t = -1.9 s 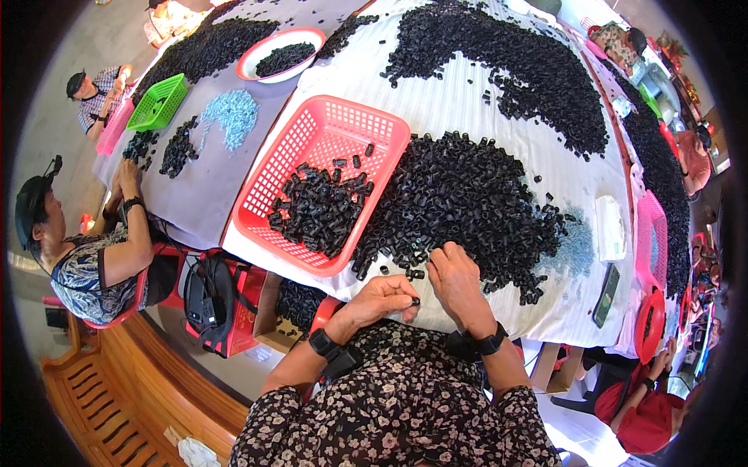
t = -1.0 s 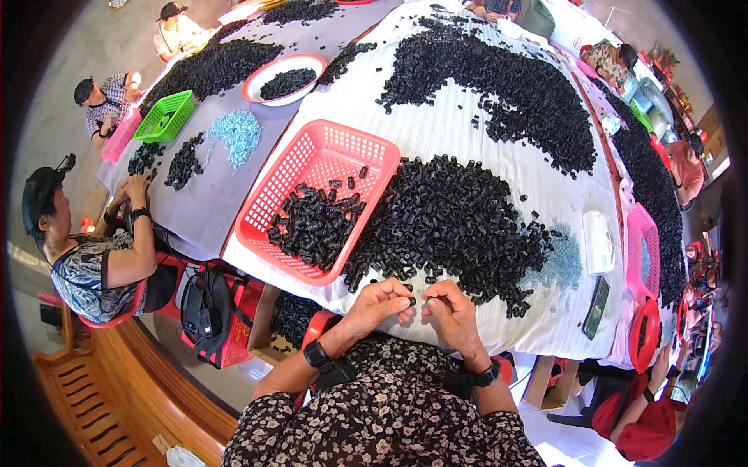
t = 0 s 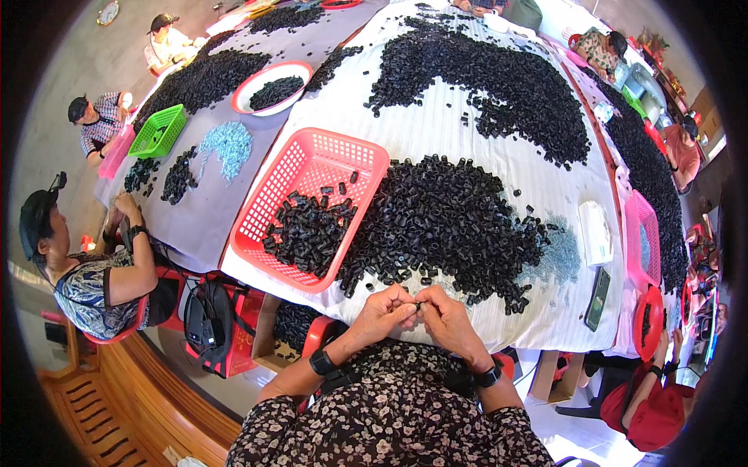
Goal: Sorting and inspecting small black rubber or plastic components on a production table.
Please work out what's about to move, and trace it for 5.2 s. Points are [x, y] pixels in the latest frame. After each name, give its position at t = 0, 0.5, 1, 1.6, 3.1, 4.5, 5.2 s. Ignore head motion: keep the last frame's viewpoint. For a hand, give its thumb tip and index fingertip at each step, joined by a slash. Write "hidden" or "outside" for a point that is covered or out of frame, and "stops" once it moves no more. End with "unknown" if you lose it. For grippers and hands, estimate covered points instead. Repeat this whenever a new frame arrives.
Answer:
small black plastic cap: [417, 307] [394, 303] [390, 300] [408, 293] hidden hidden hidden
left hand: [413, 306]/[413, 307] [409, 299]/[405, 304] [405, 294]/[399, 302] [402, 291]/[402, 295] [408, 299]/[405, 302] [302, 250]/[296, 236] [393, 303]/[404, 289]
right hand: [425, 307]/[420, 302] [409, 312]/[412, 297] [403, 305]/[405, 295] [411, 300]/[409, 287] [408, 312]/[410, 297] [457, 296]/[458, 295] [449, 295]/[453, 289]

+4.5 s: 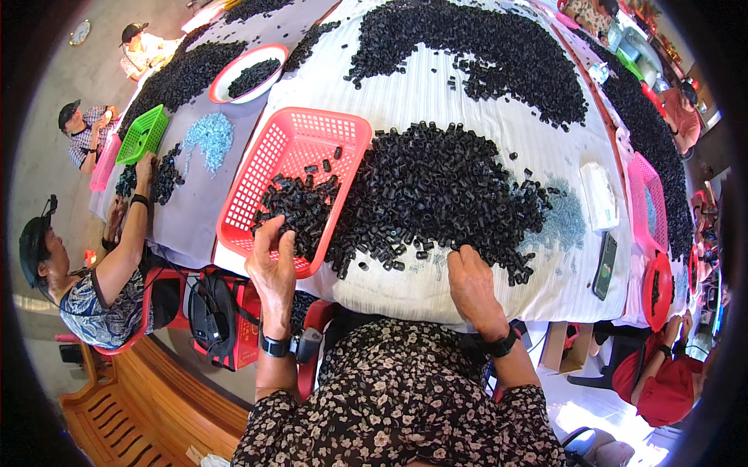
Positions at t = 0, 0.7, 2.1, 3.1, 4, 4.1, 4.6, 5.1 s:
small black plastic cap: hidden hidden [407, 276] [414, 303] [406, 290] stops
left hand: [288, 234]/[279, 220] [389, 281]/[398, 266] [398, 273]/[404, 268] [409, 302]/[411, 300] [401, 289]/[404, 287] stops
right hand: [456, 269]/[457, 267] [447, 269]/[450, 262] [418, 279]/[421, 275] [420, 304]/[422, 302] [435, 254]/[432, 250] [440, 250]/[438, 244] [444, 248]/[441, 243] [434, 253]/[429, 244]

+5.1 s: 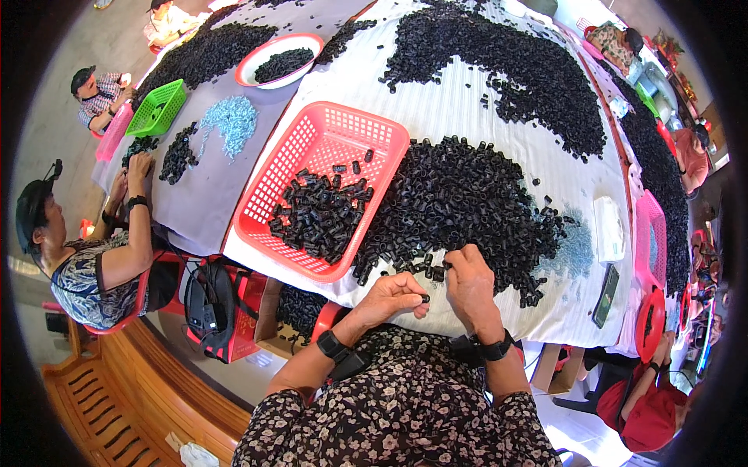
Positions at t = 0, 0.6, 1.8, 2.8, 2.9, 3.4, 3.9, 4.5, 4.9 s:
small black plastic cap: [425, 299] [426, 298] [424, 293] [422, 294] [424, 291] [420, 282] [427, 289] [429, 294] [408, 292]
tiny black insert: hidden hidden hidden hidden [452, 253] [434, 279] hidden hidden hidden
left hand: [419, 297]/[423, 295] [419, 297]/[423, 295] [419, 292]/[422, 290] [417, 293]/[420, 290] [418, 291]/[420, 288] [416, 284]/[418, 279] [421, 291]/[423, 285] [424, 297]/[422, 295] [425, 292]/[419, 295]
right hand: [454, 268]/[450, 259] [464, 266]/[458, 257] [445, 263]/[449, 261] [447, 258]/[446, 256] [456, 256]/[455, 255] [441, 283]/[435, 275] [437, 288]/[435, 281] [438, 294]/[436, 287] [426, 305]/[428, 289]

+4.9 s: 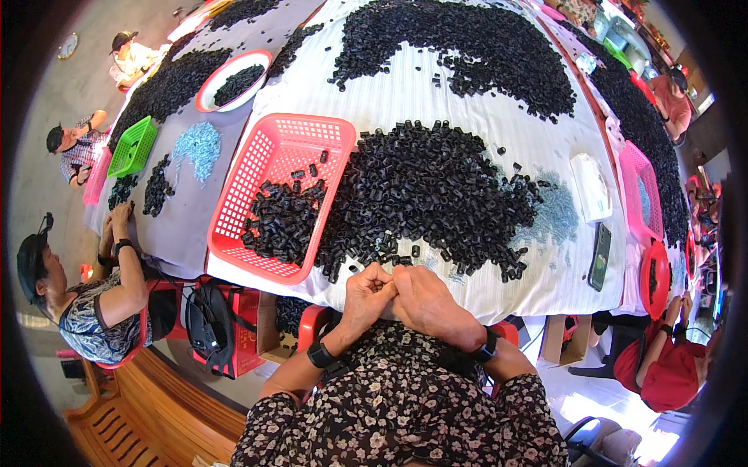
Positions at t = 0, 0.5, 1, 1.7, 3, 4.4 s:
small black plastic cap: [380, 284] [375, 282] [355, 271] hidden hidden hidden
small black plastic cap: hidden hidden hidden hidden [414, 259] [423, 303]
left hand: [398, 281]/[392, 285] [391, 277]/[385, 283] [348, 275]/[353, 262] [258, 239]/[252, 225] [413, 264]/[416, 252] [420, 303]/[423, 300]
right hand: [400, 294]/[398, 278] [385, 290]/[388, 274] [458, 287]/[462, 287] [460, 288]/[457, 275] [448, 280]/[448, 275] [465, 258]/[459, 256]

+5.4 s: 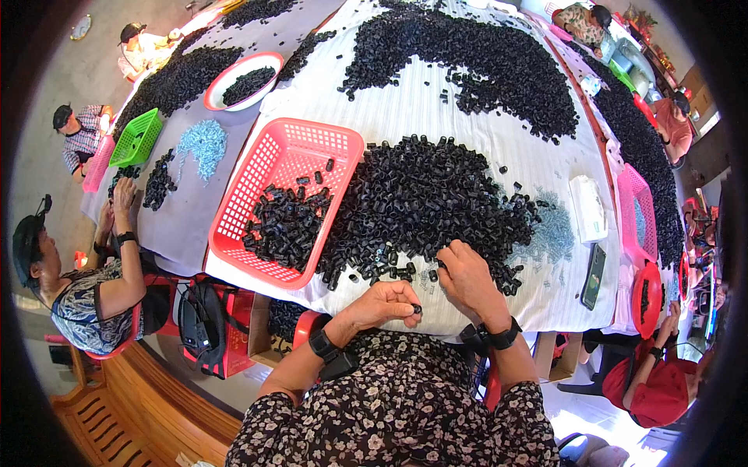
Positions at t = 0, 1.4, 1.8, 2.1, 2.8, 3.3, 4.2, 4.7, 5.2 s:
small black plastic cap: [417, 309] [417, 307] [413, 294] [414, 291] [417, 296] [419, 298] [389, 291] [409, 285] [408, 287]
left hand: [411, 308]/[416, 305] [410, 305]/[416, 304] [408, 294]/[412, 289] [408, 292]/[410, 287] [413, 296]/[416, 293] [414, 302]/[415, 295] [402, 290]/[398, 294] [404, 286]/[401, 286] [406, 291]/[403, 291]
right hand: [446, 267]/[445, 260] [445, 259]/[446, 257] [444, 271]/[438, 268] [434, 281]/[428, 277] [430, 293]/[426, 284] [430, 298]/[425, 291] [403, 297]/[406, 286] [414, 292]/[410, 278] [417, 291]/[414, 282]

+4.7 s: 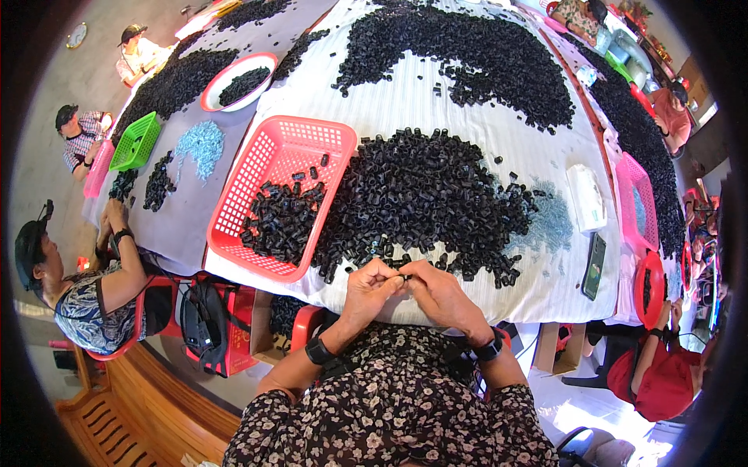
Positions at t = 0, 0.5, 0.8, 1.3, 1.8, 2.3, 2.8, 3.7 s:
small black plastic cap: [406, 277] [406, 278] [405, 283] [390, 287] [388, 280] [385, 274] [383, 266] hidden
left hand: [401, 278]/[398, 278] [403, 283]/[401, 283] [403, 285]/[402, 286] [405, 284]/[398, 290] [401, 276]/[395, 282] [400, 276]/[393, 282] [377, 271]/[383, 259] [277, 228]/[264, 214]
right hand: [411, 284]/[406, 269] [414, 282]/[411, 273] [415, 286]/[410, 278] [405, 295]/[406, 281] [402, 287]/[402, 270] [400, 287]/[398, 266] [451, 274]/[454, 265] [413, 300]/[416, 297]

